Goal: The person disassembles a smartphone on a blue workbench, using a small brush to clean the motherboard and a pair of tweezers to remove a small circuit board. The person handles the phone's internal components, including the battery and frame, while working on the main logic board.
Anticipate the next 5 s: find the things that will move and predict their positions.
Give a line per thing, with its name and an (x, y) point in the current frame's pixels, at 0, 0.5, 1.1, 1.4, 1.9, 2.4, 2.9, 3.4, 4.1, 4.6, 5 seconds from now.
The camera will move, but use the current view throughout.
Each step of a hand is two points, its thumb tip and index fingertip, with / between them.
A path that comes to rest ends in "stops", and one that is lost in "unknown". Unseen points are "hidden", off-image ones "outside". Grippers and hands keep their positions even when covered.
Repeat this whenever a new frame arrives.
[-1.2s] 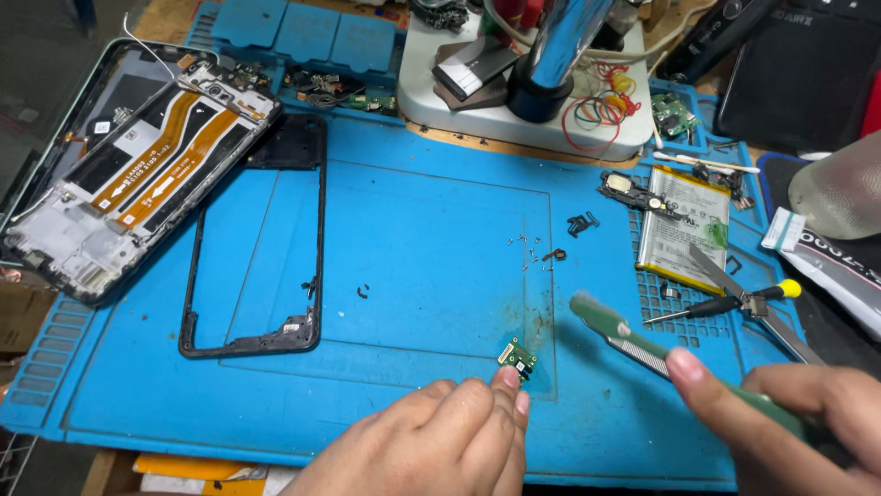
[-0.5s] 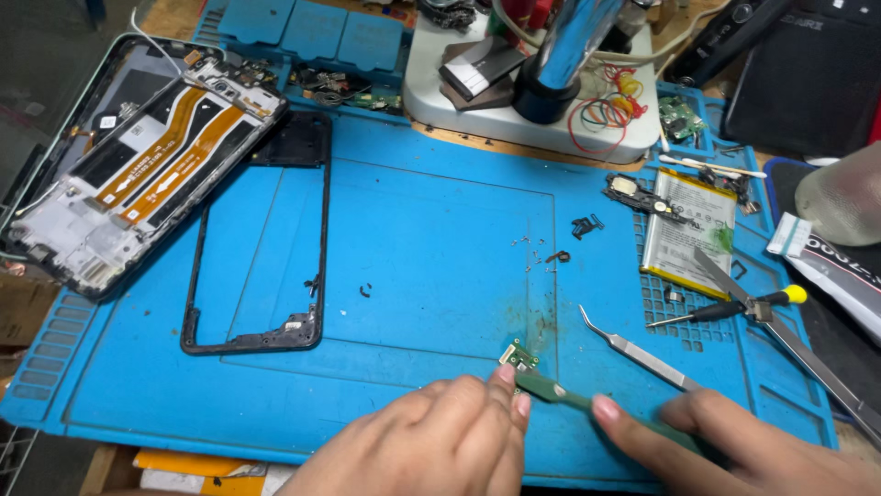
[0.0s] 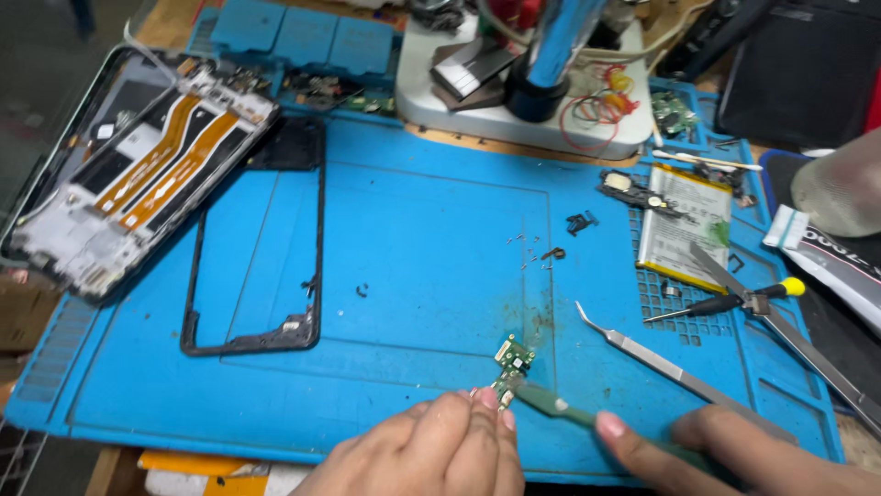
green toothbrush: (636, 438) (629, 444) (640, 418) (644, 407) (635, 416) (623, 404) (610, 454) outside outside stops
small green circuit board: (511, 375) (515, 372) (514, 369) (515, 375) (504, 388) (504, 375) (510, 378) (509, 390) (545, 441) (573, 389) (562, 401)
left hand: (495, 405)/(483, 430) (496, 424)/(476, 428) (502, 416)/(477, 420) (504, 419)/(474, 424) (502, 456)/(548, 309) (504, 454)/(531, 300) (502, 455)/(527, 296) (515, 470)/(536, 314) outside/(546, 276) (479, 340)/(516, 297) (516, 406)/(529, 315)
right hand: (681, 488)/(611, 437) (702, 460)/(635, 420) (686, 456)/(631, 419) (698, 464)/(623, 415) (681, 466)/(625, 418) (680, 449)/(622, 403) (675, 444)/(609, 405) (843, 366)/(826, 337) (699, 444)/(694, 413) (601, 430)/(593, 402) (592, 422)/(578, 408)

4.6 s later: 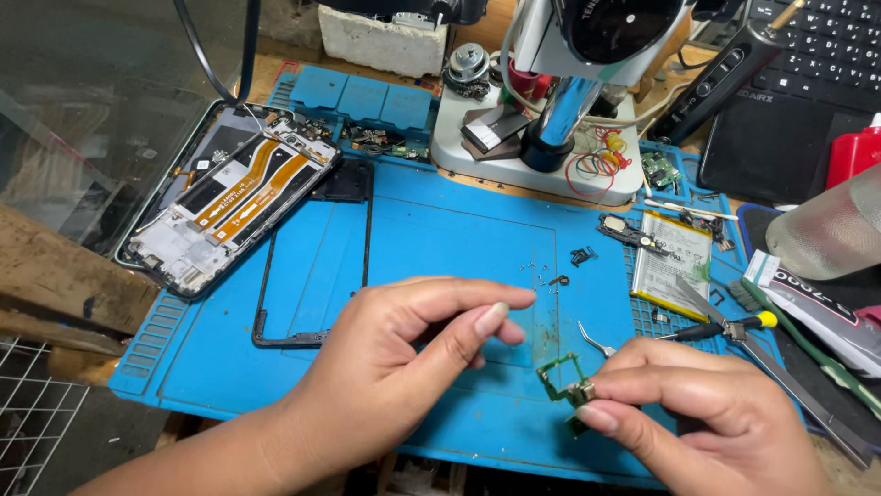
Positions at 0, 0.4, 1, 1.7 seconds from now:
small green circuit board: (570, 393) (559, 396) (550, 405) (543, 407)
left hand: (493, 333)/(521, 306) (521, 385)/(532, 318) (524, 398)/(540, 356) (525, 395)/(540, 361)
right hand: (593, 427)/(587, 403) (587, 424)/(575, 413) (572, 425)/(573, 412) (572, 414)/(561, 383)

